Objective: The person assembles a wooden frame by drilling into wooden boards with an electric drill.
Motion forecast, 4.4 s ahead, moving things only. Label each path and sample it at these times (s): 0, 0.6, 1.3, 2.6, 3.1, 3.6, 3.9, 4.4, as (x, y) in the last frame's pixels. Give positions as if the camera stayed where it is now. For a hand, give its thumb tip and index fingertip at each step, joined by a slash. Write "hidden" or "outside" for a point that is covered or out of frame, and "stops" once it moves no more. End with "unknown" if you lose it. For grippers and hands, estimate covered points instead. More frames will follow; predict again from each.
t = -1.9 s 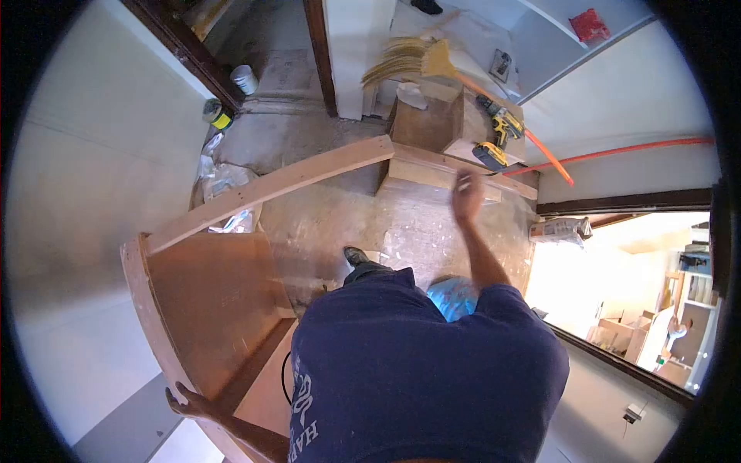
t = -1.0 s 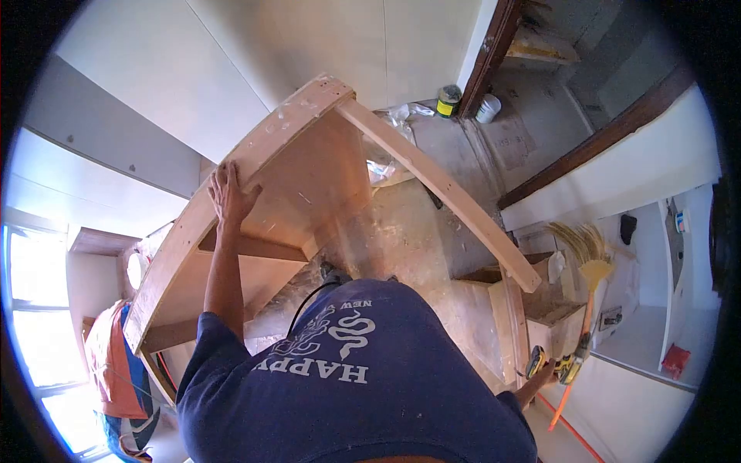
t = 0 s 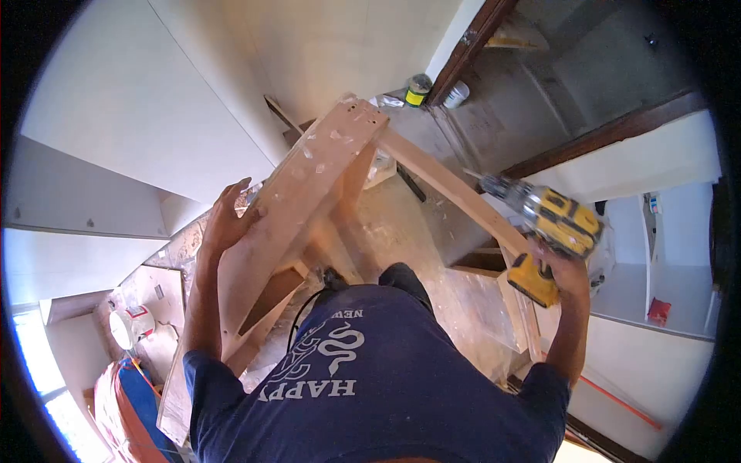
yellow and black cordless drill: (550, 231) (429, 76) (389, 73) (391, 73) (395, 72) (398, 70) (406, 70) (412, 68)
wooden cabinet frame: (295, 203) (315, 181) (312, 179) (315, 180) (315, 176) (313, 171) (317, 184) (319, 192)
left hand: (259, 211)/(247, 180) (303, 179)/(283, 148) (303, 180)/(284, 150) (302, 181)/(283, 154) (303, 178)/(286, 154) (303, 178)/(288, 146) (326, 165)/(311, 118) (326, 170)/(308, 124)
right hand: (538, 245)/(538, 233) (432, 114)/(429, 105) (417, 102)/(405, 86) (417, 107)/(425, 105) (416, 107)/(427, 106) (418, 106)/(429, 105) (424, 104)/(426, 101) (427, 104)/(429, 101)

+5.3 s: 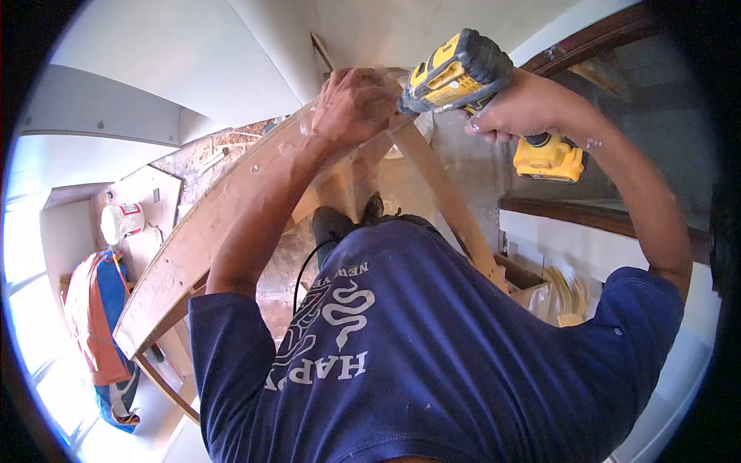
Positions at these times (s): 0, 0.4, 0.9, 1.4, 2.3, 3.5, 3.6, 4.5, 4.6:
yellow and black cordless drill: (469, 83) (472, 84) (469, 86) (471, 85) (485, 67) (489, 76) (489, 76) (471, 79) (472, 78)
wooden cabinet frame: (324, 176) (328, 174) (286, 146) (286, 148) (296, 149) (296, 149) (296, 149) (335, 161) (335, 163)
left hand: (386, 117)/(390, 93) (392, 121)/(393, 103) (390, 120)/(395, 102) (388, 122)/(392, 107) (394, 124)/(393, 116) (395, 123)/(397, 108) (393, 126)/(392, 113) (355, 73)/(366, 73) (369, 80)/(379, 78)
right hand: (471, 128)/(476, 122) (475, 126)/(485, 125) (477, 128)/(471, 113) (470, 128)/(481, 124) (479, 108)/(477, 99) (484, 117)/(482, 107) (482, 116)/(481, 108) (469, 117)/(470, 108) (470, 118)/(471, 107)

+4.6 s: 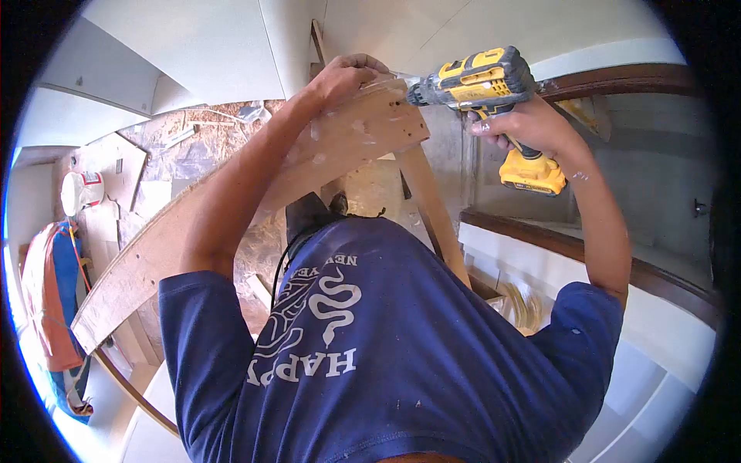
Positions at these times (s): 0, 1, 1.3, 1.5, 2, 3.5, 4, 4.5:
yellow and black cordless drill: (486, 93) (466, 79) (469, 80) (469, 76) (475, 78) (537, 75) (522, 114) (498, 127)
left hand: (377, 74)/(386, 74) (373, 85)/(381, 84) (372, 89)/(382, 83) (373, 87)/(383, 83) (381, 93)/(387, 86) (398, 111)/(404, 98) (383, 50)/(386, 56) (442, 63)/(438, 74)
right hand: (478, 128)/(478, 118) (482, 105)/(471, 70) (483, 113)/(479, 93) (483, 109)/(477, 92) (490, 112)/(485, 98) (538, 106)/(536, 88) (518, 133)/(506, 123) (494, 143)/(484, 138)

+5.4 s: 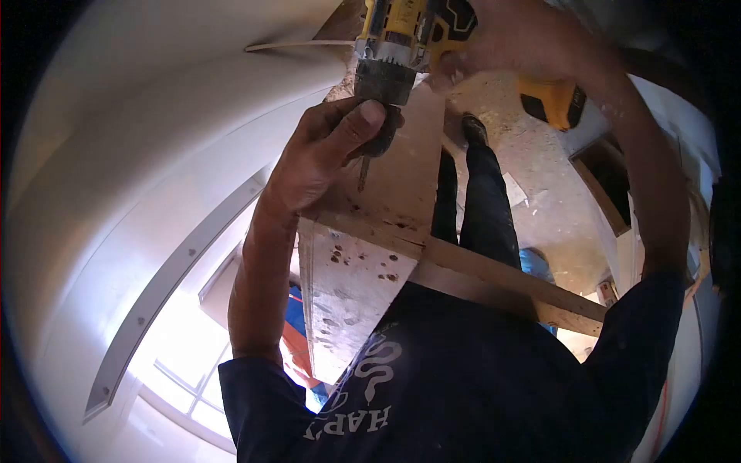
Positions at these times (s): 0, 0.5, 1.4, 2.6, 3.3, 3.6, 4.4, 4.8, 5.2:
yellow and black cordless drill: (411, 35) (392, 54) (393, 58) (397, 59) (401, 60) (378, 56) (439, 62) (522, 51) (508, 95)
left hand: (378, 102)/(394, 116) (369, 110)/(386, 125) (363, 109)/(385, 110) (374, 124)/(386, 124) (359, 107)/(391, 118) (345, 107)/(377, 115) (344, 97)/(377, 111) (276, 139)/(304, 116) (298, 285)/(339, 127)
right hand: (443, 76)/(474, 34) (445, 90)/(453, 42) (449, 90)/(463, 46) (458, 89)/(471, 35) (480, 101)/(502, 54) (462, 90)/(479, 46) (487, 130)/(511, 91) (534, 116)/(556, 104) (410, 268)/(438, 125)

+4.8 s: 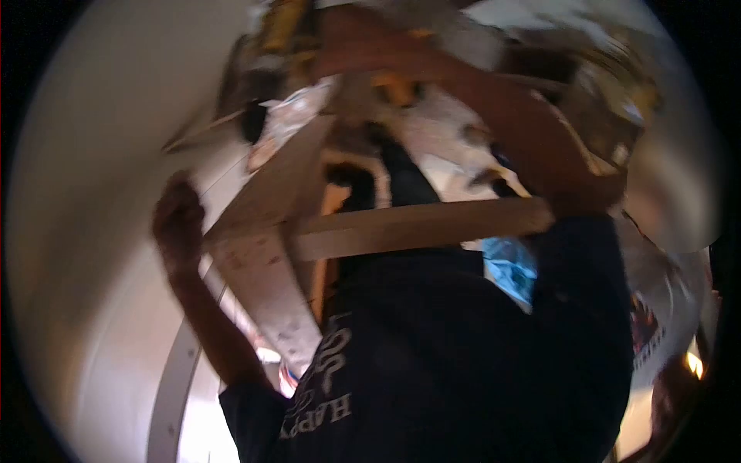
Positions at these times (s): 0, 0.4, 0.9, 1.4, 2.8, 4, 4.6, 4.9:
yellow and black cordless drill: (284, 46) (180, 97) (199, 357) (295, 338) (161, 339) (177, 304) (208, 323) (89, 337)
left hand: (171, 192)/(187, 172) (149, 222)/(166, 155) (170, 413)/(154, 318) (307, 392)/(278, 270) (148, 373)/(129, 306) (155, 337)/(152, 260) (239, 364)/(166, 308) (217, 317)/(172, 298)
right hand: (317, 80)/(338, 60) (165, 178)/(191, 126) (256, 234)/(244, 261) (354, 404)/(318, 393) (676, 82)/(673, 80) (696, 176)/(699, 157) (250, 336)/(242, 308) (112, 363)/(109, 270)

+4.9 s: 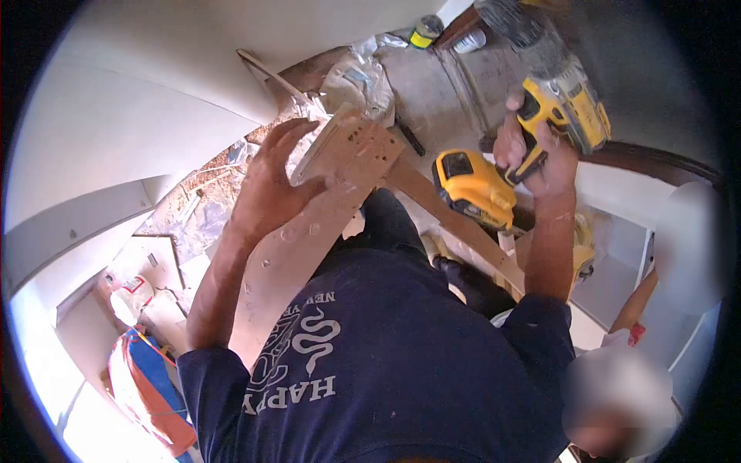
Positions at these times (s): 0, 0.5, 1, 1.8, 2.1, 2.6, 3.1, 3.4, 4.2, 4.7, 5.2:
yellow and black cordless drill: (550, 116) (466, 89) (443, 76) (420, 72) (431, 74) (430, 67) (427, 67) (435, 68) (434, 64) stops
left hand: (319, 184)/(315, 124) (357, 82)/(351, 76) (445, 72)/(423, 85) (425, 68)/(410, 82) (438, 76)/(418, 78) (440, 68)/(415, 66) (437, 63)/(416, 61) (433, 69)/(413, 76) (433, 61)/(412, 73) (444, 46)/(421, 61) (444, 50)/(421, 60)
right hand: (545, 126)/(503, 96) (466, 109)/(451, 111) (452, 96)/(442, 102) (434, 90)/(423, 93) (437, 91)/(427, 95) (443, 90)/(433, 94) (447, 92)/(439, 96) (447, 92)/(441, 95) (450, 88)/(440, 92) stops

